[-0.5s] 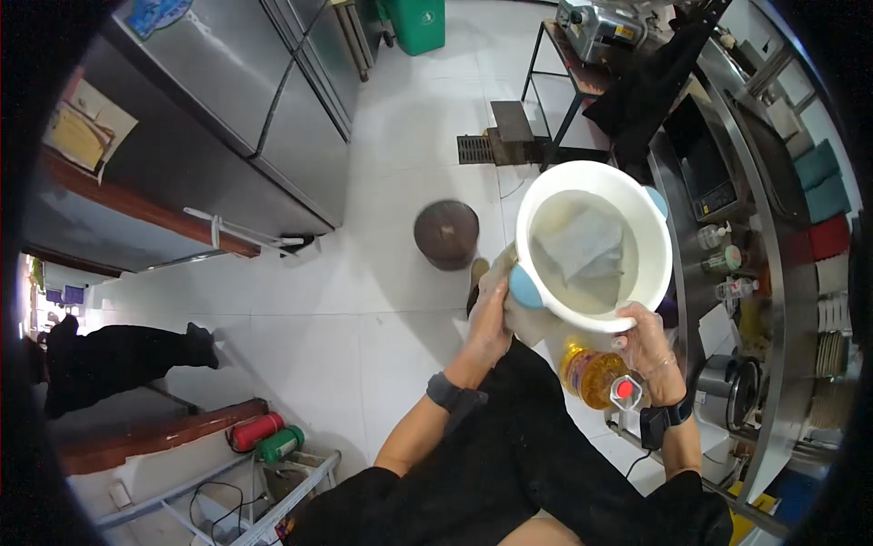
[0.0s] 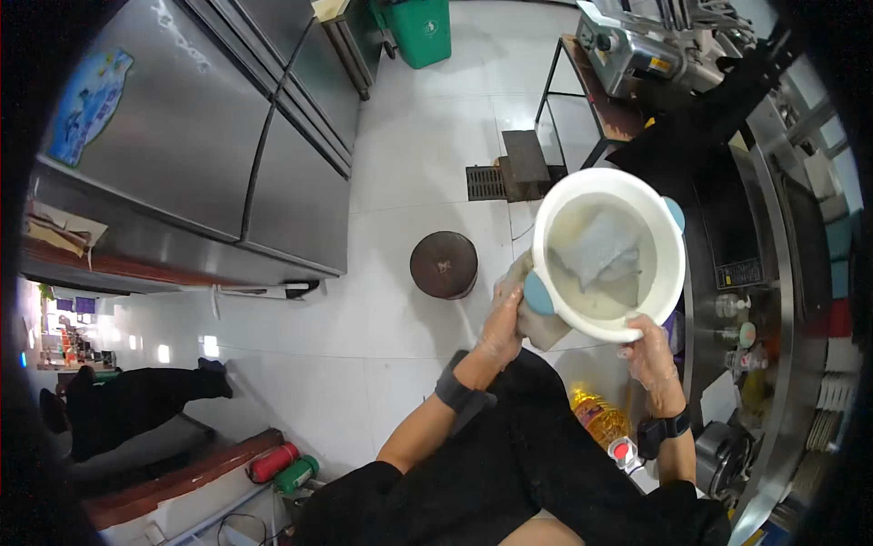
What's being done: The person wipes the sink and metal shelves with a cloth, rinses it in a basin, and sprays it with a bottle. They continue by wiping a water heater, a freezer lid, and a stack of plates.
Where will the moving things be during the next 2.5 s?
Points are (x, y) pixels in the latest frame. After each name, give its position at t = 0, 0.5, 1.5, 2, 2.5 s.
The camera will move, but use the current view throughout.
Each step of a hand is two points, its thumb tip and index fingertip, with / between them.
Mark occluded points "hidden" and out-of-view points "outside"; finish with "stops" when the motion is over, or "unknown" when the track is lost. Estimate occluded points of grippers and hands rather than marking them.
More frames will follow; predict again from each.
white plastic basin with blue handles: (608, 254) (557, 137) (425, 24) (406, 27) (418, 6)
beige-grey wiping cloth: (533, 308) (509, 202) (386, 61) (377, 64) (395, 37)
left hand: (520, 283)/(520, 272) (481, 176)/(491, 174) (369, 50)/(375, 57) (361, 56)/(372, 61) (381, 32)/(392, 36)
right hand: (633, 317)/(624, 316) (596, 180)/(588, 184) (453, 47)/(455, 51) (421, 36)/(423, 42) (433, 8)/(433, 16)

